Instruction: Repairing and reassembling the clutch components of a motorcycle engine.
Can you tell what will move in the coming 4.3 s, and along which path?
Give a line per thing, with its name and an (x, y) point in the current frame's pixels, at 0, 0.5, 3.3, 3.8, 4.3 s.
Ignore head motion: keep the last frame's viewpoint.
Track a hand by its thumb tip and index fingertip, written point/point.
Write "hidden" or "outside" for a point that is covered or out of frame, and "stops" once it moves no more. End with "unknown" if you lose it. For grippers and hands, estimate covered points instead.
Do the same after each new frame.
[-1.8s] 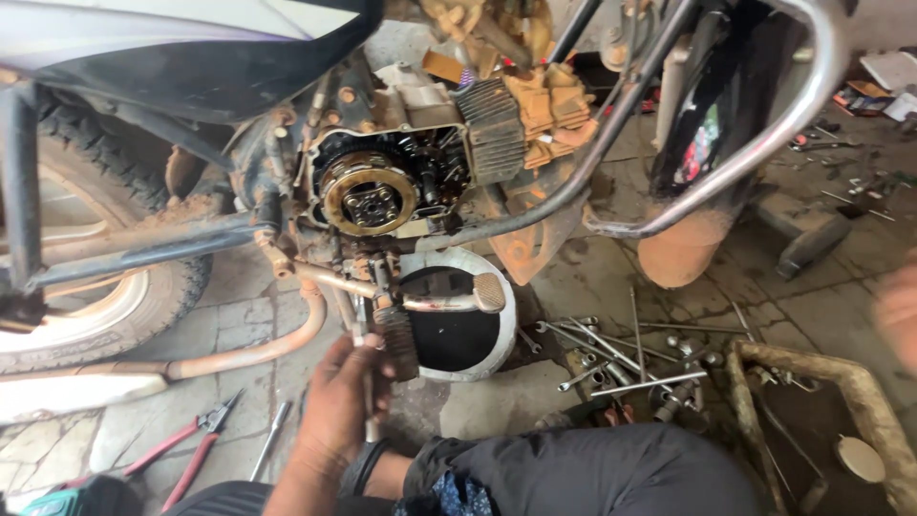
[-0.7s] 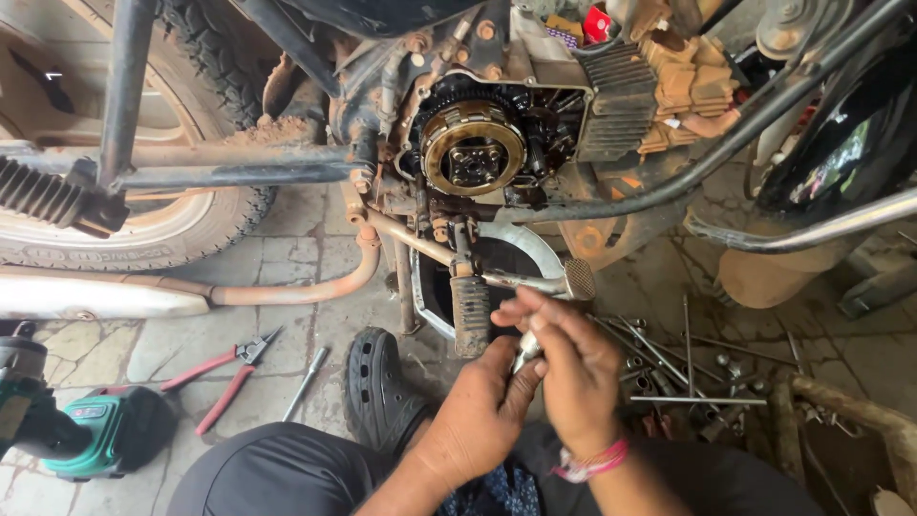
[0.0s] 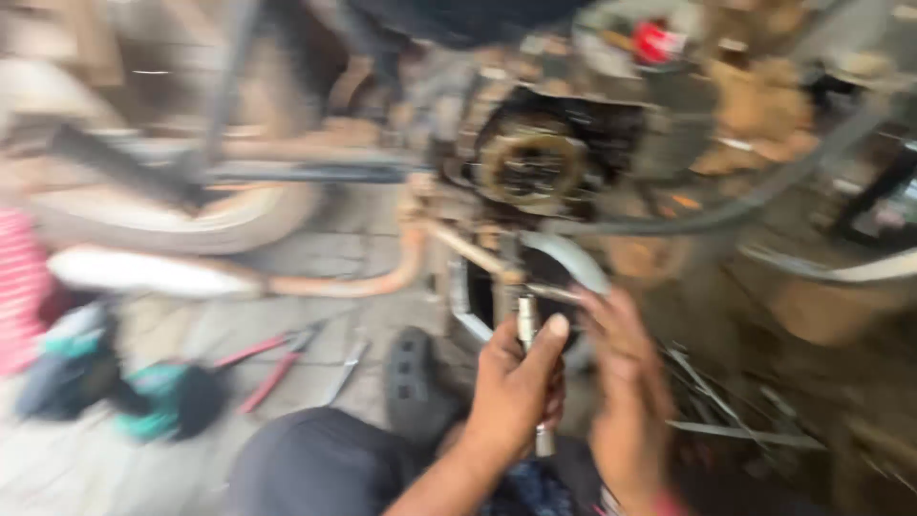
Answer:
green cordless impact wrench: (89, 376) (89, 376) hidden hidden (622, 410)
black battery pack: (196, 400) (196, 400) hidden hidden (686, 370)
steel extension bar with socket: (534, 373) hidden (591, 314) (580, 261) (580, 253)
left hand: (566, 333)/(554, 342) (149, 319)/(93, 299) (574, 219)/(596, 264) (592, 222)/(593, 238) (582, 209)/(594, 229)
right hand: (608, 356)/(592, 317) (581, 419)/(582, 384) unknown

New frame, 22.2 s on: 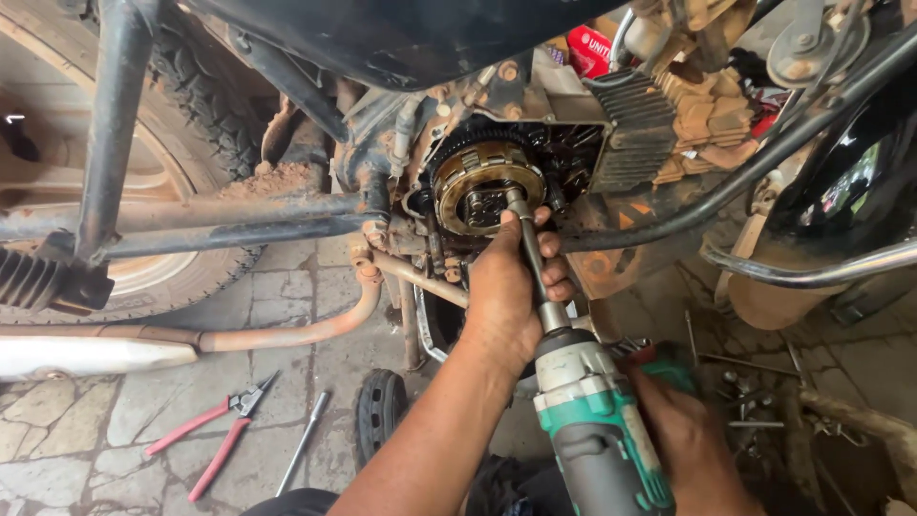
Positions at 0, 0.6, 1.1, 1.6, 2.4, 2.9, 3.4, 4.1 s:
green cordless impact wrench: (599, 427) (597, 428) (597, 428) (600, 426) (614, 430) hidden hidden (915, 476)
black battery pack: (648, 355) (635, 361) hidden hidden hidden hidden hidden (713, 418)
steel extension bar with socket: (534, 258) (532, 258) (530, 258) (531, 259) (541, 267) (543, 259) (535, 293) (339, 352)
left hand: (507, 210)/(545, 214) (502, 208)/(544, 213) (502, 209)/(545, 215) (503, 209)/(545, 214) (513, 201)/(551, 224) (512, 200)/(555, 219) (477, 224)/(526, 238) (316, 311)/(349, 317)
right hand: (618, 435)/(626, 357) (611, 420)/(617, 361) (621, 414)/(624, 365) (624, 411)/(626, 368) (625, 507)/(630, 458) unknown

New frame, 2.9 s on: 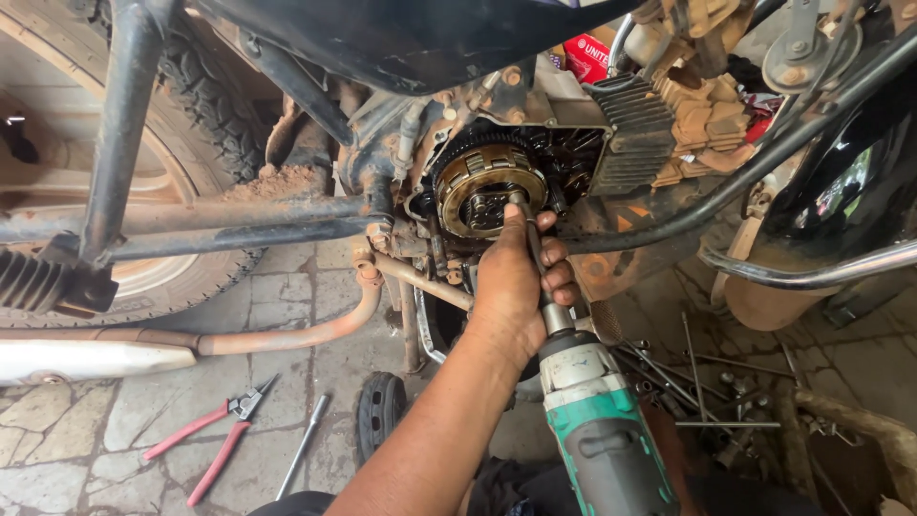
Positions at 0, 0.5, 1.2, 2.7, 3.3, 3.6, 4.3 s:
green cordless impact wrench: hidden hidden (898, 474) (878, 487) outside outside outside
black battery pack: hidden hidden (703, 419) (711, 420) (693, 482) (662, 507) (635, 490)
steel extension bar with socket: (537, 259) (530, 292) (335, 352) (503, 427) (525, 455) stops
left hand: (507, 202)/(549, 222) (473, 225)/(521, 239) (313, 311)/(345, 317) (483, 431)/(482, 427) (633, 453)/(614, 421) (642, 455)/(647, 465) (614, 444)/(610, 450)

